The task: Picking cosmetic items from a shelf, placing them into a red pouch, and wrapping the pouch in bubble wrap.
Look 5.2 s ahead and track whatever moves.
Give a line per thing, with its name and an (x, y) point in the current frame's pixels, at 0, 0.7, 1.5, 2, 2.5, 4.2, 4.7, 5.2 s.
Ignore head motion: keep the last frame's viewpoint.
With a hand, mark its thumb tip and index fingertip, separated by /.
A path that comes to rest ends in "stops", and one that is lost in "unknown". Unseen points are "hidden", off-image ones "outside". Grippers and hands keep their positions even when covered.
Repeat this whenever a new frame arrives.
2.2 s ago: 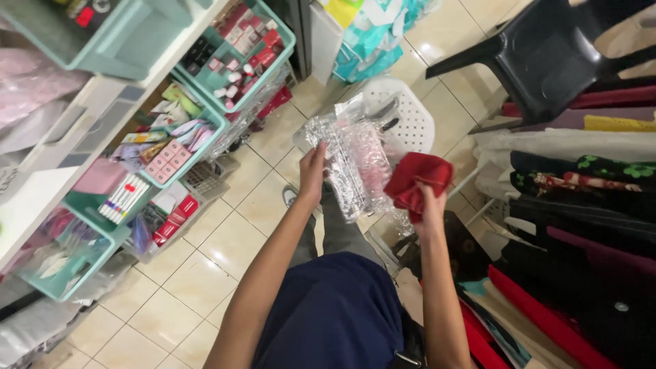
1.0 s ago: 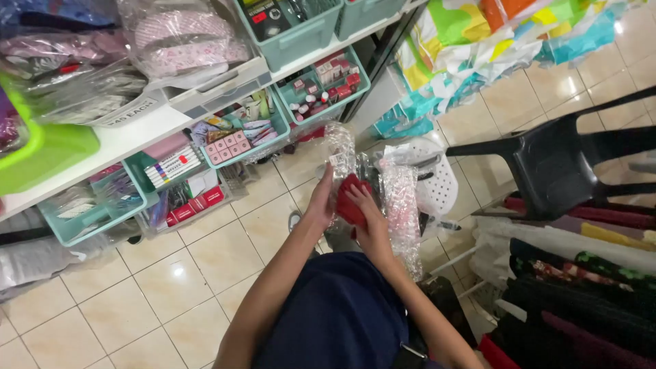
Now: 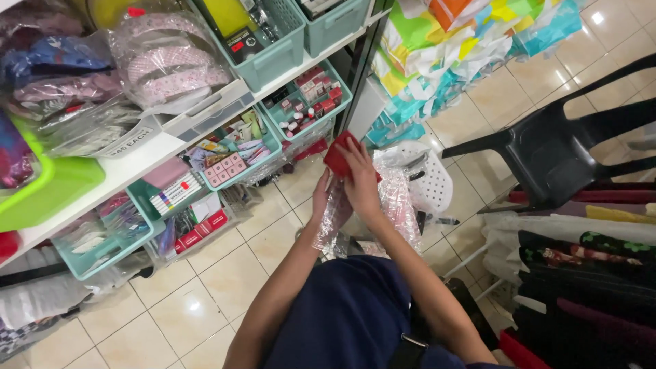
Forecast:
red cloth: (344, 156) (351, 175) (398, 201) (402, 221) (402, 221) (402, 221) (403, 204) (445, 213)
packet of clear false nails: (335, 205) (340, 206) (331, 186) (344, 145) outside hidden hidden hidden
left hand: (327, 168)/(345, 162) (325, 172)/(351, 166) (319, 183)/(310, 169) (345, 165)/(340, 149) outside unknown
right hand: (348, 180)/(333, 152) (358, 201)/(334, 174) (389, 240)/(382, 207) (362, 175)/(362, 160) outside (502, 65)/(496, 31) (388, 218)/(404, 188) (456, 216)/(464, 207)

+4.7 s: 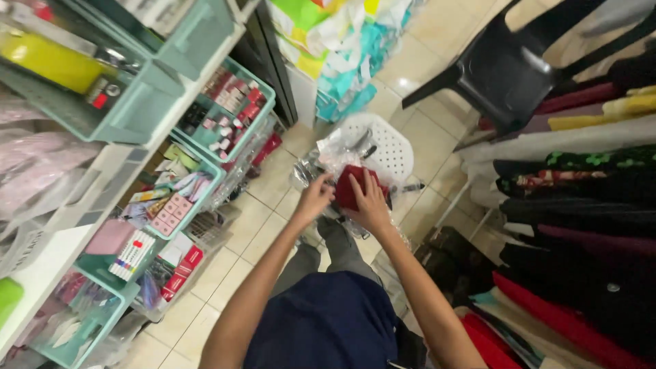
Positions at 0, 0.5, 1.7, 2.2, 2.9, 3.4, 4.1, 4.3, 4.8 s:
red cloth: (359, 189) (405, 181) (253, 195) (288, 251) (246, 196) (267, 267) (248, 247) (243, 204) (297, 231)
packet of pale pink false nails: hidden (357, 185) (257, 219) (213, 219) (238, 233) (215, 223) (239, 229) (248, 241) (248, 231)
left hand: (330, 189)/(334, 177) (366, 207)/(341, 199) (241, 201)/(270, 204) (213, 228)/(226, 208) (223, 220)/(242, 204) (201, 230)/(211, 215) (220, 224)/(245, 215) (229, 216)/(256, 218) (237, 221)/(267, 210)
right hand: (346, 211)/(351, 175) (413, 185)/(419, 172) (268, 207)/(242, 198) (305, 253)/(266, 257) (255, 205)/(236, 201) (283, 275)/(261, 267) (265, 254)/(238, 255) (267, 215)/(237, 209) (313, 234)/(291, 230)

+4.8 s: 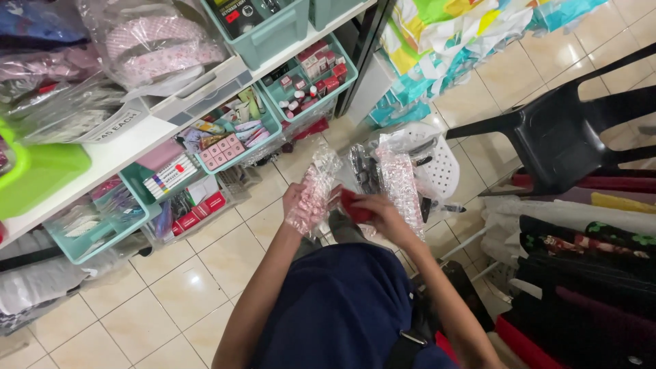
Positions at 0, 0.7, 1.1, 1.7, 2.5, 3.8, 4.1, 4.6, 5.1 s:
red cloth: (356, 206) (407, 202) (407, 202) hidden hidden (418, 196) (434, 197) (470, 223) (473, 217)
packet of pale pink false nails: (315, 189) (323, 171) (331, 161) hidden outside hidden hidden hidden hidden
left hand: (305, 176)/(333, 177) (324, 186)/(316, 175) (326, 176)/(325, 159) unknown
right hand: (367, 214)/(351, 203) (358, 203)/(353, 190) (347, 179)/(343, 171) unknown

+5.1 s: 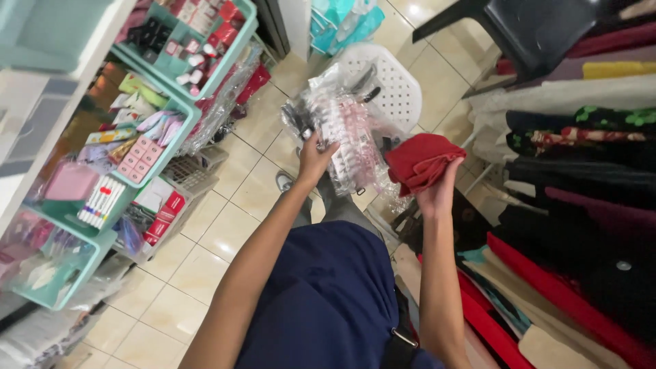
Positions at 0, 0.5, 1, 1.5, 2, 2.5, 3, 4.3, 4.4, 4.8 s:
red cloth: (422, 162) (355, 121) (199, 227) (192, 251) (272, 190) (181, 241) (138, 221) (234, 223) (282, 200) (342, 155)
packet of white false nails: (334, 144) (281, 144) (205, 141) (175, 162) (181, 180) (173, 152) (185, 168) (202, 189) (219, 189) (234, 169)
left hand: (338, 143)/(319, 131) (261, 141)/(263, 132) (185, 158)/(211, 145) (156, 184)/(179, 160) (133, 199)/(156, 166) (174, 180)/(175, 148) (158, 186)/(208, 168) (175, 187)/(191, 168) (191, 183)/(202, 168) (229, 179)/(220, 164)
right hand: (468, 149)/(430, 151) (363, 118)/(371, 101) (246, 231)/(185, 207) (232, 234)/(177, 249) (276, 175)/(278, 162) (215, 231)/(186, 201) (207, 201)/(153, 200) (280, 214)/(241, 216) (314, 199)/(279, 191) (344, 180)/(333, 156)

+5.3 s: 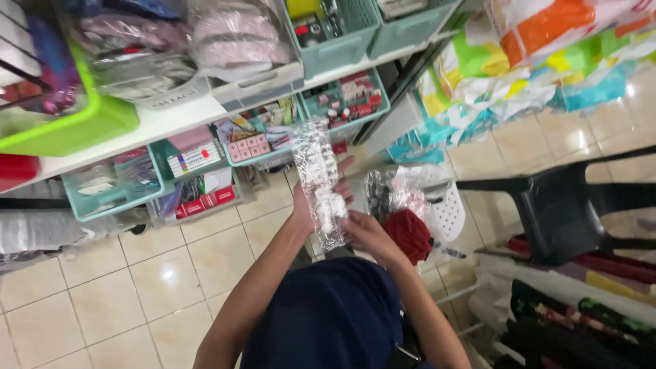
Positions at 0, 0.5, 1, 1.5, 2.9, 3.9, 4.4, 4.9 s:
red cloth: (408, 235) (408, 235) hidden hidden (405, 229) (444, 274) (436, 225) (315, 187)
packet of white false nails: (319, 184) (329, 157) (479, 30) outside hidden hidden hidden hidden
packet of dusty pink false nails: hidden hidden hidden hidden hidden (402, 225) (378, 196) (326, 169)
left hand: (320, 167)/(353, 161) (316, 138)/(349, 146) (340, 135)/(351, 116) outside (415, 114)/(419, 100) (396, 231)/(390, 226) (378, 190)/(380, 188) (290, 169)/(316, 162)
right hand: (340, 220)/(337, 215) (342, 203)/(344, 194) (484, 112)/(507, 70) outside (399, 246)/(415, 221) (470, 266)/(451, 260) (463, 214)/(440, 212) (311, 200)/(312, 180)

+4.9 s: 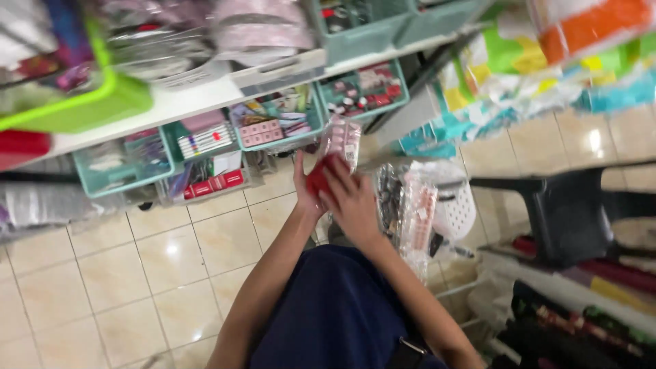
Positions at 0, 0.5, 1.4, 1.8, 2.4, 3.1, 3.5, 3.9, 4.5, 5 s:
red cloth: (327, 177) (335, 148) (331, 157) (360, 226) (339, 216) (306, 200) (327, 179) (321, 210) (415, 221) (422, 228)
packet of dusty pink false nails: (338, 159) (331, 190) (329, 193) (326, 179) (340, 166) (311, 176) (330, 179) (317, 179) (334, 186) (352, 191)
left hand: (302, 156)/(328, 151) (322, 163)/(324, 154) (317, 164)/(333, 174) (312, 168)/(315, 157) (337, 171)/(339, 157) (292, 157)/(309, 185) (317, 172)/(328, 192) (306, 160)/(318, 187) (323, 173)/(341, 172) (344, 194)/(341, 172)
right hand: (323, 191)/(324, 171) (350, 155)/(335, 141) (346, 169)/(331, 154) (363, 225)/(350, 202) (329, 208)/(336, 182) (322, 205)/(300, 189) (344, 181)/(322, 170) (336, 216)/(314, 203) (401, 232)/(415, 211) (359, 203)/(367, 186)

